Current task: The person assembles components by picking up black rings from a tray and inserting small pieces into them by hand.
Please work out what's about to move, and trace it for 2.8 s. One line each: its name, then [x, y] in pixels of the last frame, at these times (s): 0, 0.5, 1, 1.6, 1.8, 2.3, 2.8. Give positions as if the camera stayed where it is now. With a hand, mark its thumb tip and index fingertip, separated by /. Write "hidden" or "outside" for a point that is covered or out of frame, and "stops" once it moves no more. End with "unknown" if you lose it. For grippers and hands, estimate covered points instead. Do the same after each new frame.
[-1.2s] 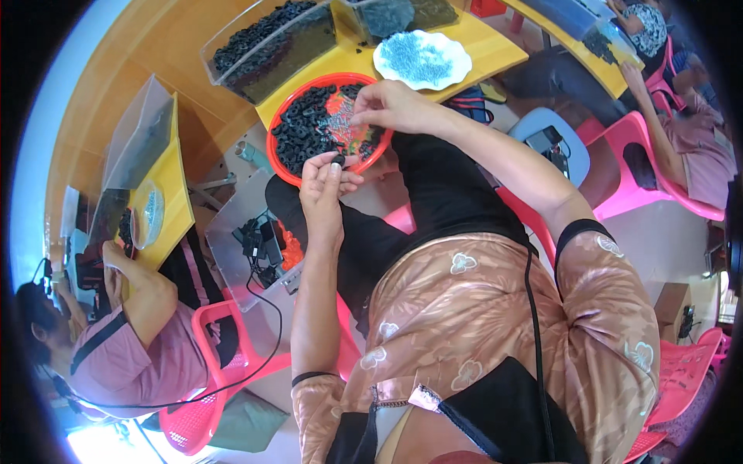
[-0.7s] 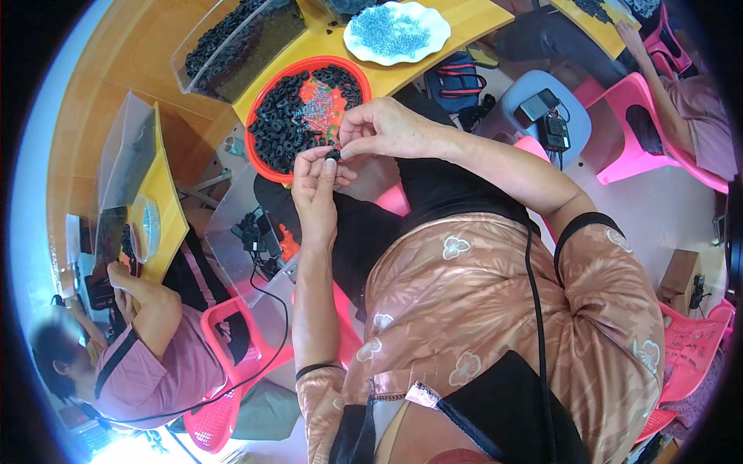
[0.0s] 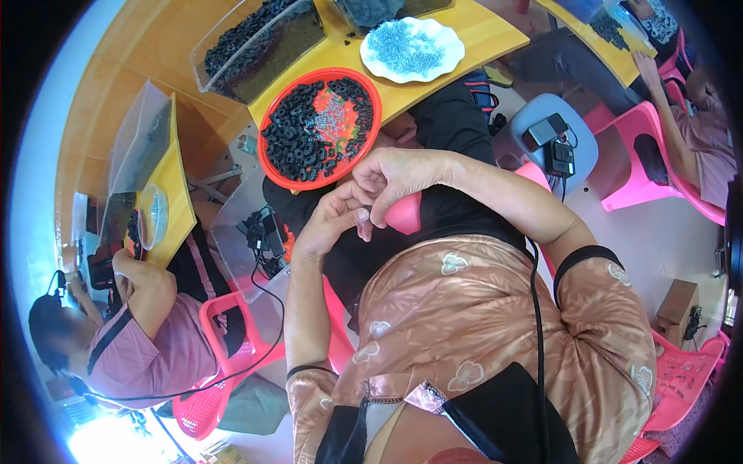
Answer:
small black plastic ring: [352, 181] [361, 192] [343, 202] [338, 198] [339, 195] [333, 191] [332, 189]
small metal pin: hidden hidden hidden hidden hidden [320, 163] [330, 183]
left hand: [368, 210]/[369, 203] [354, 190]/[362, 188] [332, 202]/[341, 197] [331, 198]/[338, 192] [331, 196]/[337, 191] [326, 194]/[332, 187] [327, 195]/[330, 189]
right hand: [374, 221]/[383, 197] [360, 179]/[368, 176] [335, 111]/[330, 107] [336, 133]/[335, 122] [333, 136]/[333, 125] [329, 159]/[330, 161] [339, 183]/[337, 182]

